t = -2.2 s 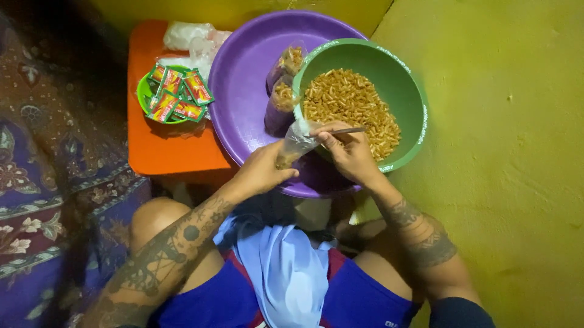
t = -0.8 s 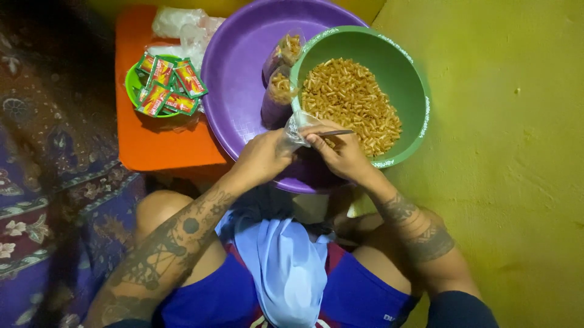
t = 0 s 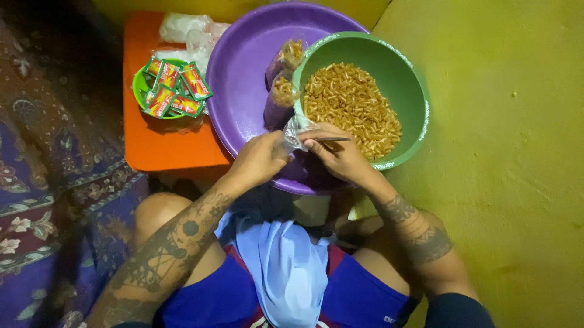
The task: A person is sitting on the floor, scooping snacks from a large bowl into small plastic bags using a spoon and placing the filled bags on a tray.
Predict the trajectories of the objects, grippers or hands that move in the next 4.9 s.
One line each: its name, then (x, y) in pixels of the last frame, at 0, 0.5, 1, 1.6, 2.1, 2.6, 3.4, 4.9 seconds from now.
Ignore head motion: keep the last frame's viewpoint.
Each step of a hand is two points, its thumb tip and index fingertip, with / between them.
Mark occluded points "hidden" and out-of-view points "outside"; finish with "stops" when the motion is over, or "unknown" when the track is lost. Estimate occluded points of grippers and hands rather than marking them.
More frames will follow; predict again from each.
metal spoon: (319, 138) (319, 140) (336, 133) (332, 131) (315, 137) (319, 140) (315, 143) (330, 127)
left hand: (282, 162)/(283, 150) (284, 160)/(284, 143) (288, 157)/(282, 144) (291, 154)/(291, 143) (280, 155)/(282, 142) (280, 155)/(282, 138) (275, 158)/(281, 137) (284, 159)/(280, 144)
right hand: (305, 142)/(298, 138) (303, 140)/(295, 137) (317, 133)/(309, 129) (313, 131)/(307, 130) (301, 137)/(293, 137) (300, 137)/(298, 135) (300, 142)/(295, 140) (311, 129)/(305, 126)

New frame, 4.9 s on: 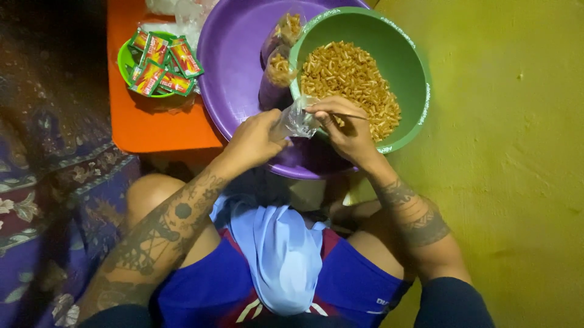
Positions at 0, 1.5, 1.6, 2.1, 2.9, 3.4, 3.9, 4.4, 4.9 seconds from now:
small clear plastic bag: (294, 120) (152, 50) (157, 50) (239, 80) (280, 117) (287, 124) (280, 124) (276, 129) (275, 123)
metal spoon: (332, 112) (395, 78) (389, 80) (374, 87) (377, 81) (317, 116) (311, 124) (310, 125) (316, 120)
left hand: (284, 144)/(281, 129) (182, 76)/(171, 59) (182, 78)/(174, 65) (241, 110)/(232, 99) (266, 132)/(260, 124) (282, 145)/(279, 133) (283, 134)/(286, 119) (279, 126)/(279, 113) (270, 102)/(268, 97)
right hand: (313, 113)/(306, 110) (402, 76)/(394, 73) (393, 78)/(387, 73) (377, 79)/(368, 86) (379, 75)/(369, 75) (303, 120)/(299, 117) (299, 125)/(292, 123) (296, 126)/(291, 121) (305, 118)/(303, 112)

